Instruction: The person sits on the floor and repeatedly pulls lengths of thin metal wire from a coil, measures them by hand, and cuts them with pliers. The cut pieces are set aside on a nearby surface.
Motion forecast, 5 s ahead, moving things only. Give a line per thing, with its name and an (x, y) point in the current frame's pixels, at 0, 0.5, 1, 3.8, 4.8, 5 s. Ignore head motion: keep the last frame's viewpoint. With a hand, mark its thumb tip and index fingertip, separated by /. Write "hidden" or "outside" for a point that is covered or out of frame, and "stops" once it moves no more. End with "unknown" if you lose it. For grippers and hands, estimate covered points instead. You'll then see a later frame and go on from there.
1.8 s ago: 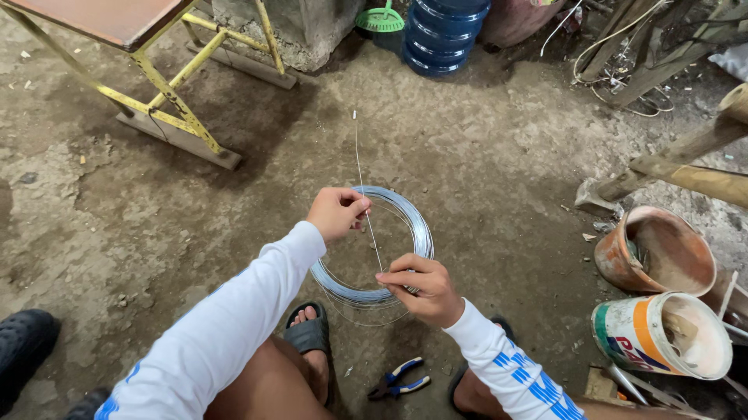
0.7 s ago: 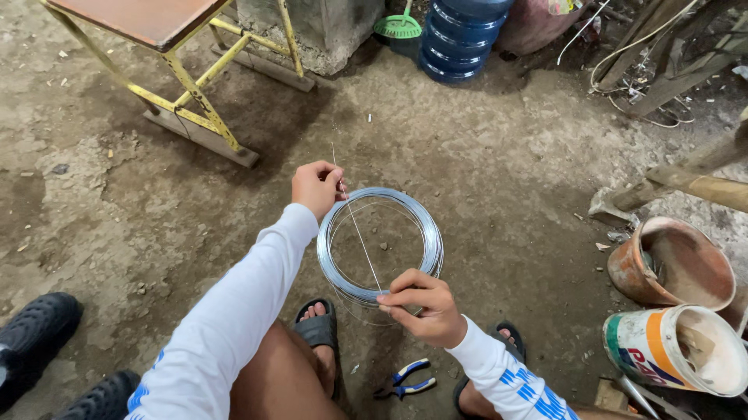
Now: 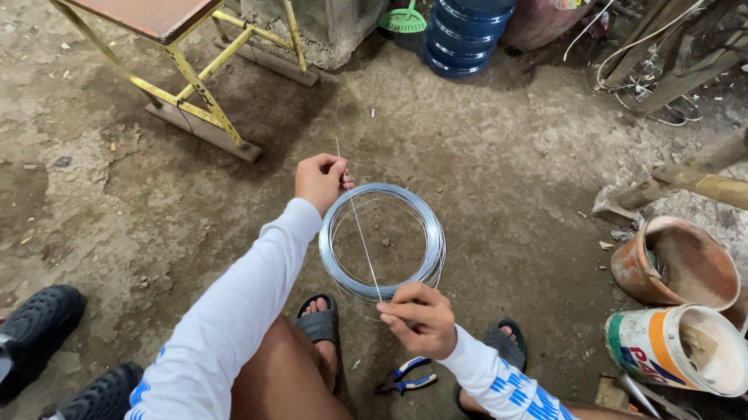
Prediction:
cut lengths of thin wire: (362, 237) (359, 234) (419, 215) outside outside outside
left hand: (341, 162)/(347, 164) (335, 157)/(339, 157) (384, 186)/(390, 201) unknown
right hand: (386, 315)/(384, 306) (393, 321)/(389, 310) (445, 241)/(441, 236) outside outside outside

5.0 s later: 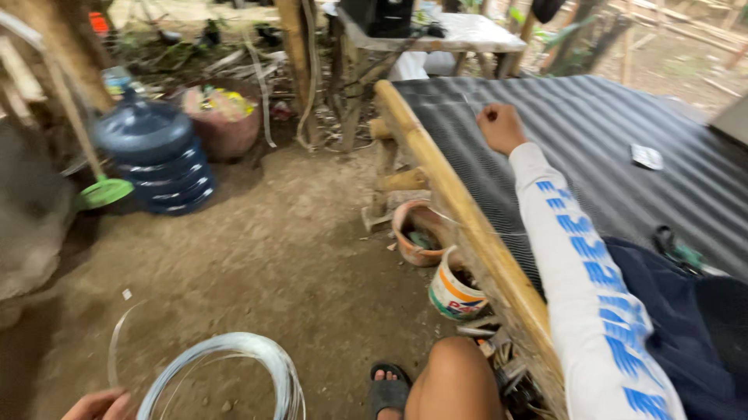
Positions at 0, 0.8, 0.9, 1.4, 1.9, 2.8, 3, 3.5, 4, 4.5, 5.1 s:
cut lengths of thin wire: (482, 123) (144, 370) (138, 376) (145, 390) (157, 385) (169, 366) (191, 363) (200, 369) (205, 366) (202, 372) (205, 366)
right hand: (471, 117)/(475, 123) (183, 379)/(188, 377) (183, 387)/(188, 386) (193, 407)/(196, 405) (198, 401)/(192, 394) (208, 366)/(199, 361) (200, 362)/(197, 367) (213, 344)/(202, 355) (217, 335)/(206, 349) (210, 346)/(197, 356) (220, 340)/(208, 345)

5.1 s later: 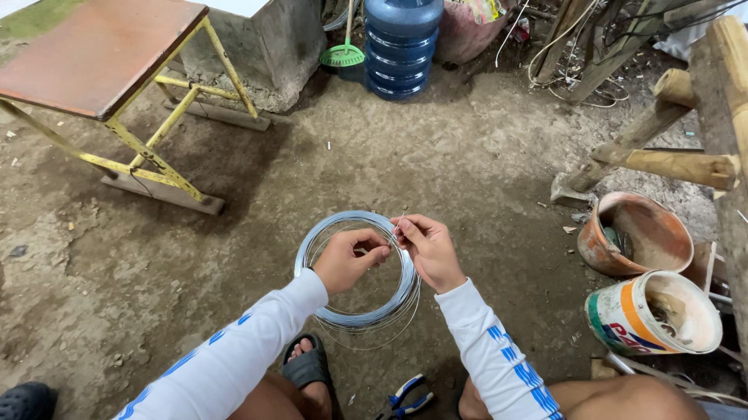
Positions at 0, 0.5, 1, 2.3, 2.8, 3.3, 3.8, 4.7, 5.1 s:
cut lengths of thin wire: (395, 237) (392, 240) (389, 241) (383, 242) (380, 244) (371, 241) (360, 242) (373, 233) (372, 237)
left hand: (386, 251)/(385, 252) (386, 255)/(385, 255) (385, 255)/(384, 251) (376, 242)/(380, 236) (377, 243)/(378, 241) (364, 225)/(366, 230) (343, 210)/(347, 217) (368, 223)/(369, 226) (364, 219)/(367, 223)
right hand: (407, 223)/(395, 222) (403, 225)/(390, 221) (394, 233)/(383, 230) (382, 249)/(378, 252) (381, 250)/(375, 251) (374, 252)/(370, 254) (368, 262)/(364, 265) (372, 241)/(366, 236) (374, 246)/(368, 245)

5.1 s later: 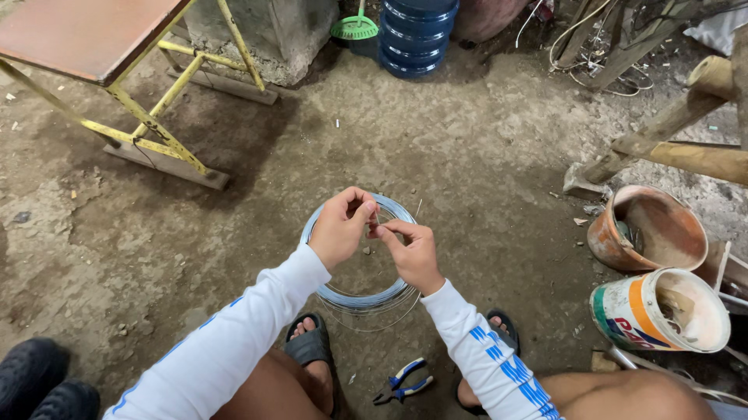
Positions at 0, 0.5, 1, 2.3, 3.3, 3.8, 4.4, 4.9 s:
cut lengths of thin wire: (378, 222) (388, 222) (388, 225) (388, 223) (383, 217) (379, 209) (295, 237) (204, 257)
left hand: (371, 203)/(374, 207) (384, 216)/(387, 212) (383, 215)/(386, 202) (382, 214)/(383, 199) (376, 204)/(379, 192) (378, 218)/(378, 210) (292, 238)/(291, 232) (205, 264)/(203, 256)
right hand: (380, 231)/(373, 230) (388, 229)/(381, 223) (388, 231)/(378, 230) (388, 229)/(377, 233) (387, 231)/(380, 234) (385, 225)/(378, 228) (304, 249)/(298, 254) (301, 265)/(305, 253)

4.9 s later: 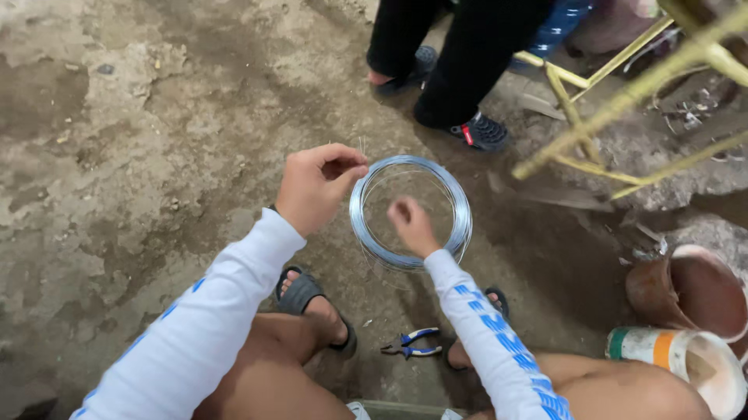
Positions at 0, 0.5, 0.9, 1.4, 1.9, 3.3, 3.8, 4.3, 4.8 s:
coil of silver wire: (410, 212) (410, 212) (415, 209) (402, 212) (350, 207) (261, 240) stops
blue-handled pliers: (410, 345) (410, 345) (410, 345) (410, 345) (410, 345) (388, 349) (365, 367) (346, 363) (346, 363)
cut lengths of thin wire: (363, 161) (270, 153) (261, 156) (201, 172) (106, 188) (115, 188) (123, 206) (127, 214) (101, 251)
left hand: (363, 168)/(362, 160) (287, 169)/(285, 157) (267, 175)/(263, 163) (209, 188)/(204, 178) (129, 199)/(124, 189) (124, 204)/(120, 194) (127, 219)/(127, 211) (121, 223)/(121, 212) (57, 237)/(61, 228)
right hand: (389, 209)/(394, 200) (362, 258)/(379, 234) (375, 252)/(380, 240) (361, 248)/(366, 242) (291, 221)/(296, 219) (385, 374)/(358, 351) (377, 374)/(358, 358) (226, 191)/(230, 199) (152, 272)/(137, 269)

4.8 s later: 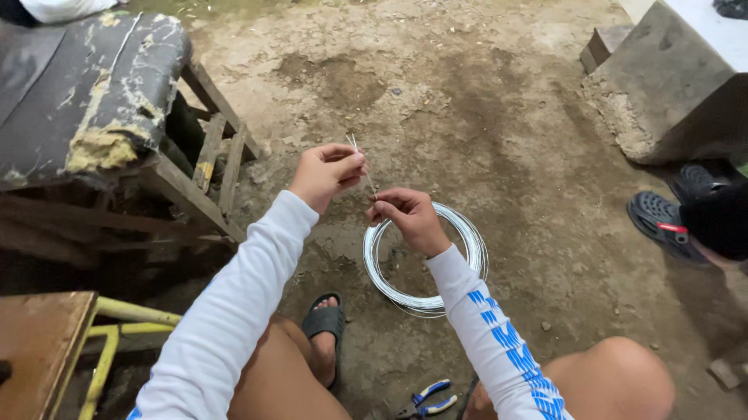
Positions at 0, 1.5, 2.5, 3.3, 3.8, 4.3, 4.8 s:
cut lengths of thin wire: (367, 177) (334, 169) (343, 176) (339, 177) (340, 174) (347, 171) (350, 178)
left hand: (357, 158)/(359, 154) (298, 125)/(299, 121) (306, 122)/(308, 118) (306, 118)/(307, 115) (305, 117)/(306, 112) (327, 123)/(323, 108) (330, 126)/(329, 115)
right hand: (381, 205)/(373, 199) (381, 224)/(376, 227) (382, 232)/(378, 233) (375, 236)/(371, 239) (375, 240)/(371, 244) stops

